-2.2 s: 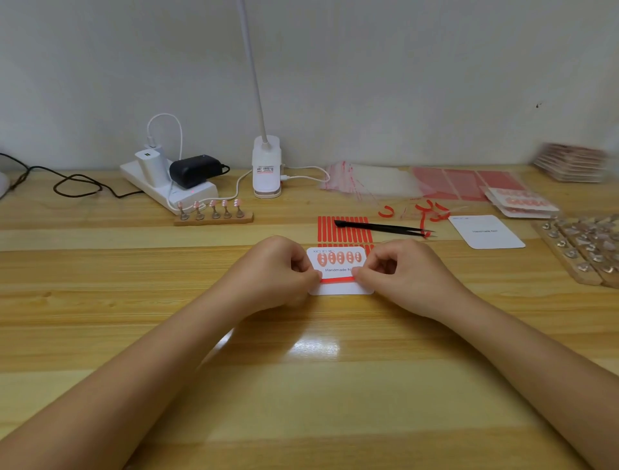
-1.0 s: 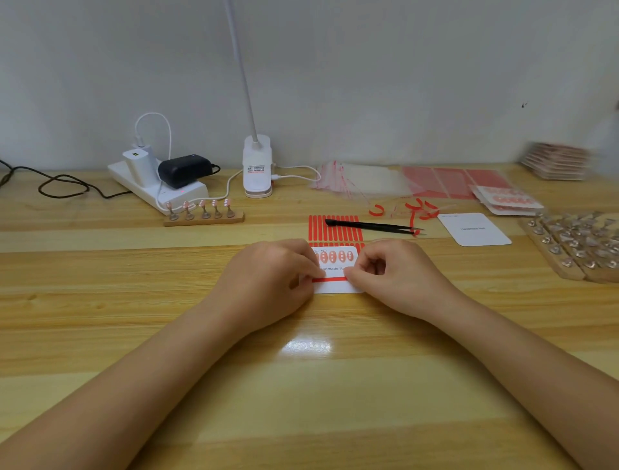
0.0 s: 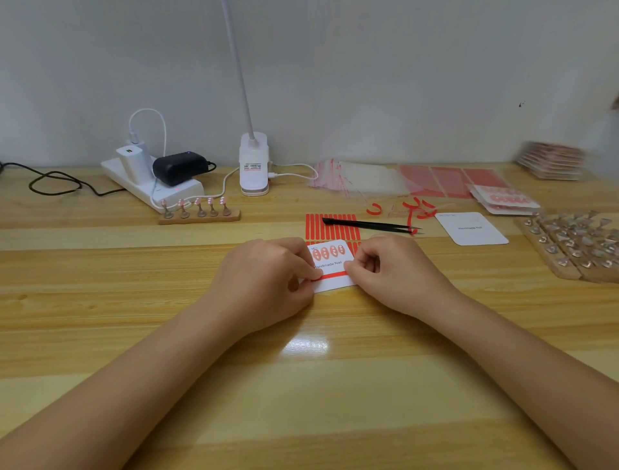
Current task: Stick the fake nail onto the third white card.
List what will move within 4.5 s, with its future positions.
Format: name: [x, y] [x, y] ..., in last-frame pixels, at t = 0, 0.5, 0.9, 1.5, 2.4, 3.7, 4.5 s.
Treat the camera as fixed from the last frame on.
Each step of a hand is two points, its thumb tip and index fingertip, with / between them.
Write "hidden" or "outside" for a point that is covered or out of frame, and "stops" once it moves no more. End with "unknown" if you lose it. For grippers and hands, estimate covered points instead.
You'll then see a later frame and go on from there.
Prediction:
white nail display card: [327, 266] [328, 266] [326, 266] [327, 266] [324, 227] [323, 237] [323, 235]
red tape backing strip: [331, 275] [334, 274] [327, 275] [333, 275] [332, 242] hidden [315, 256]
left hand: [317, 279]/[325, 277] [318, 278]/[328, 275] [326, 279]/[333, 273] [300, 296]/[313, 286] [313, 253]/[318, 241] [311, 256]/[331, 247] [310, 258]/[331, 243]
right hand: [342, 262]/[354, 278] [350, 258]/[381, 274] [339, 273]/[336, 281] [361, 267]/[364, 278] [356, 230]/[357, 225] [307, 259]/[316, 266] [312, 257]/[316, 260]

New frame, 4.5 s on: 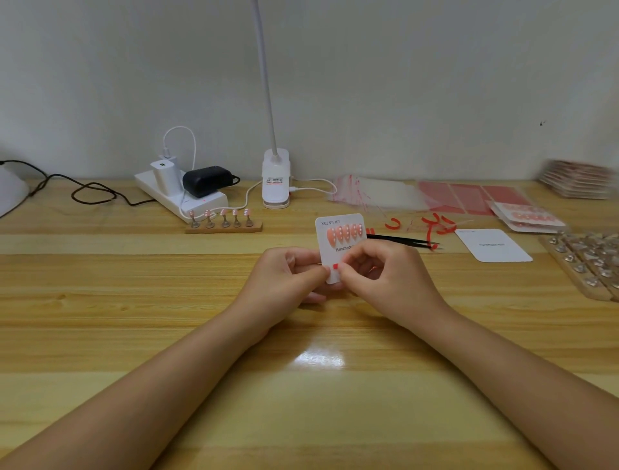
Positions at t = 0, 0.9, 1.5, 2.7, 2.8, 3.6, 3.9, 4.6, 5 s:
white nail display card: [343, 247] [347, 243] [342, 246] [345, 278] stops
red tape backing strip: [338, 266] [399, 231] [438, 210] hidden hidden [432, 243] stops
black tweezers: [395, 239] [395, 239] [395, 239] [391, 222] [406, 196] [274, 198] [259, 206] [402, 225] [413, 235]
wooden five-peg nail stand: [223, 228] [223, 228] [223, 228] [223, 228] [223, 228] [223, 228] [223, 228] [339, 245] [344, 247]
pink fake nail: [192, 213] [192, 213] [192, 213] [192, 213] [192, 213] [192, 213] [191, 213] [307, 229] [312, 231]
pink fake nail: [208, 213] [208, 213] [208, 213] [208, 213] [208, 213] [208, 213] [207, 213] [324, 229] [329, 231]
pink fake nail: [223, 212] [223, 212] [223, 212] [223, 212] [223, 212] [223, 212] [223, 213] [341, 229] [346, 231]
pink fake nail: [235, 212] [235, 212] [235, 212] [235, 212] [235, 212] [235, 212] [236, 212] [354, 229] [360, 231]
pink fake nail: [247, 212] [247, 212] [247, 212] [247, 212] [247, 212] [247, 212] [248, 212] [367, 228] [372, 231]
left hand: [331, 269]/[352, 255] [330, 266]/[352, 252] [322, 259]/[335, 241] [313, 253]/[312, 222] [309, 246]/[309, 222] [182, 219]/[174, 211] [186, 218]/[179, 213] [296, 243]/[301, 224] [320, 239]/[315, 232]
right hand: [333, 268]/[337, 271] [334, 266]/[342, 270] [439, 200]/[438, 206] [394, 234]/[395, 229] [389, 212]/[400, 209] [253, 225]/[266, 212] [250, 228]/[258, 216] [369, 247]/[385, 239] [405, 248]/[376, 225]

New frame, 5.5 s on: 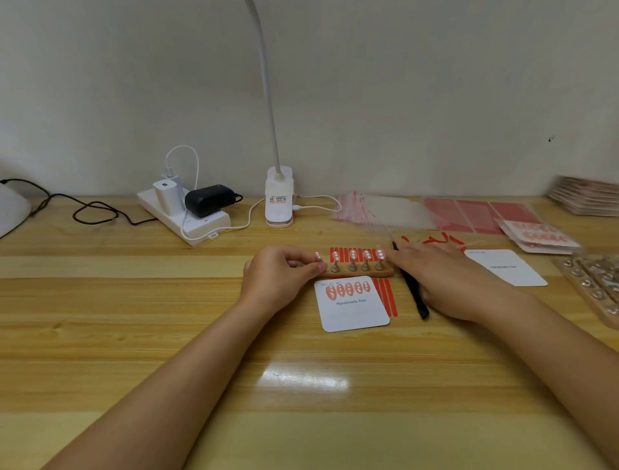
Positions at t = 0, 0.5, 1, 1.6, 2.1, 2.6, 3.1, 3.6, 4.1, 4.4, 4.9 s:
pink fake nail: [317, 255] [315, 257] [315, 256] [334, 209] [381, 291] [376, 307] [375, 312] [377, 315] [374, 313] [368, 317] [368, 317]
left hand: [328, 261]/[327, 258] [325, 257]/[327, 259] [329, 257]/[326, 261] [329, 258]/[325, 259] [345, 292]/[355, 280] [364, 320]/[367, 305] [363, 319]/[369, 303] [365, 314]/[368, 300] [347, 265]/[342, 262] stops
right hand: [405, 273]/[368, 241] [307, 254]/[306, 242] [308, 248]/[303, 246] [334, 201]/[327, 206] [380, 294]/[375, 289] [377, 310]/[371, 302] [378, 320]/[371, 312] [381, 318]/[382, 329] [368, 313]/[364, 309] [349, 281]/[351, 280] [338, 266]/[341, 261]

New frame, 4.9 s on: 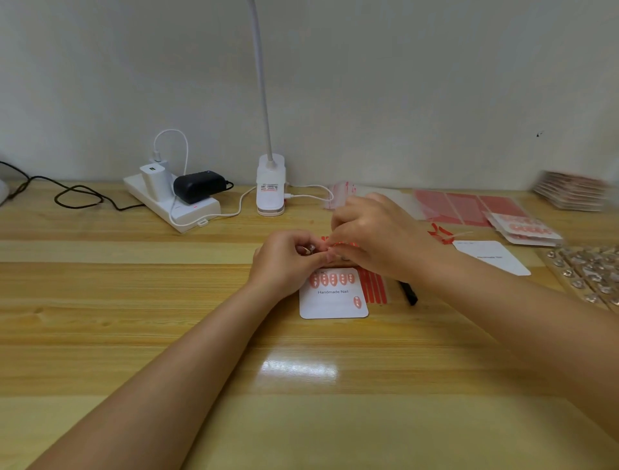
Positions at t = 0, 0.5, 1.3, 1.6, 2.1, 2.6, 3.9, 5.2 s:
pink fake nail: [328, 243] [334, 234] [359, 270] [350, 288] [347, 301] [348, 306] stops
pink fake nail: hidden hidden [349, 244] [349, 244] [349, 244] [349, 244] [349, 243] [354, 271]
left hand: [339, 252]/[335, 253] [341, 254]/[335, 254] [334, 260]/[333, 227] [347, 296]/[351, 284] [348, 309]/[351, 291] [348, 309]/[349, 289] [357, 253]/[353, 253] [332, 235]/[342, 201]
right hand: [329, 253]/[333, 249] [331, 218]/[329, 226] [357, 268]/[353, 265] [351, 293]/[347, 288] [350, 303]/[348, 301] [353, 310]/[348, 312] [346, 239]/[343, 221] [355, 269]/[349, 269]

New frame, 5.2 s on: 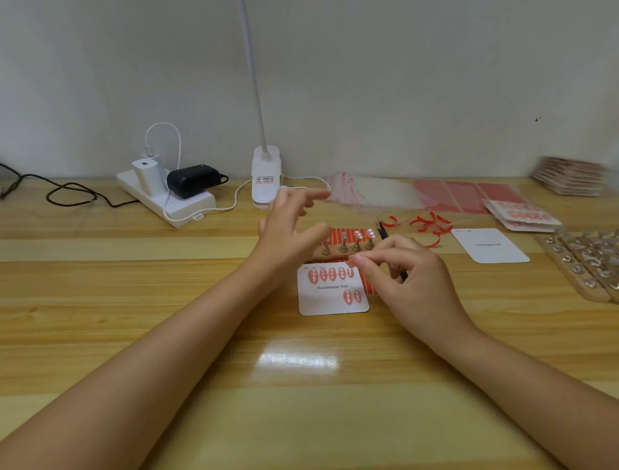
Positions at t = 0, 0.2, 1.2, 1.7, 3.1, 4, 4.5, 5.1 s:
pink fake nail: [351, 262] [341, 273] [337, 297] stops
pink fake nail: [359, 234] [359, 234] [359, 234] [359, 234] [365, 198] [327, 278] [313, 298] [315, 302]
left hand: [328, 226]/[337, 191] [333, 265]/[340, 257] [342, 307]/[341, 287] [342, 256]/[336, 234] [369, 245]/[359, 245] [306, 253]/[314, 249] [313, 310]/[318, 289] [313, 310]/[316, 290]
right hand: [352, 260]/[346, 260] [342, 274]/[339, 281] [339, 304]/[339, 307] [336, 300]/[336, 302] [366, 190]/[363, 198] [322, 278]/[322, 284] [315, 301]/[315, 304] [318, 298]/[325, 311]

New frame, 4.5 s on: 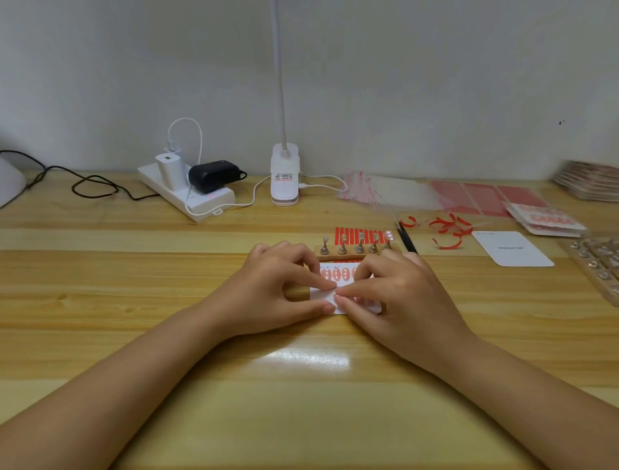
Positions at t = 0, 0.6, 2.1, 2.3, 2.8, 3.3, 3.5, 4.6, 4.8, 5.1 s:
white nail display card: [344, 288] [345, 288] [365, 287] [365, 287] [362, 288] [361, 288] [361, 288] [371, 276] [375, 240] [347, 267]
pink fake nail: [386, 297] [386, 297] [386, 297] [386, 297] hidden hidden hidden [399, 286] [393, 264] [346, 299]
pink fake nail: [372, 298] [372, 298] [372, 298] [372, 298] hidden hidden hidden [388, 289] [383, 259] [340, 290]
pink fake nail: [361, 298] [361, 298] [361, 298] [361, 298] hidden hidden hidden [377, 292] [371, 255] [332, 280]
pink fake nail: [337, 295] [338, 299] [358, 298] [358, 298] hidden hidden hidden [365, 295] [360, 250] [327, 269]
pink fake nail: [389, 235] [389, 235] [413, 210] [397, 218] [350, 289] [348, 297] [348, 299] [355, 298] [349, 246] hidden
left hand: [338, 306]/[340, 286] [338, 307]/[338, 287] [408, 245]/[390, 240] [393, 228]/[382, 209] [342, 301]/[345, 288] [341, 304]/[344, 290] [341, 303]/[344, 289] [350, 318]/[348, 281] [345, 263]/[322, 226] [331, 258]/[337, 232]
right hand: [339, 298]/[338, 301] [342, 295]/[348, 308] [418, 199]/[405, 203] [401, 209]/[391, 211] [356, 283]/[356, 291] [354, 289]/[361, 301] [352, 293]/[358, 304] [388, 252]/[389, 240] [401, 235]/[412, 203] [360, 280]/[369, 242]

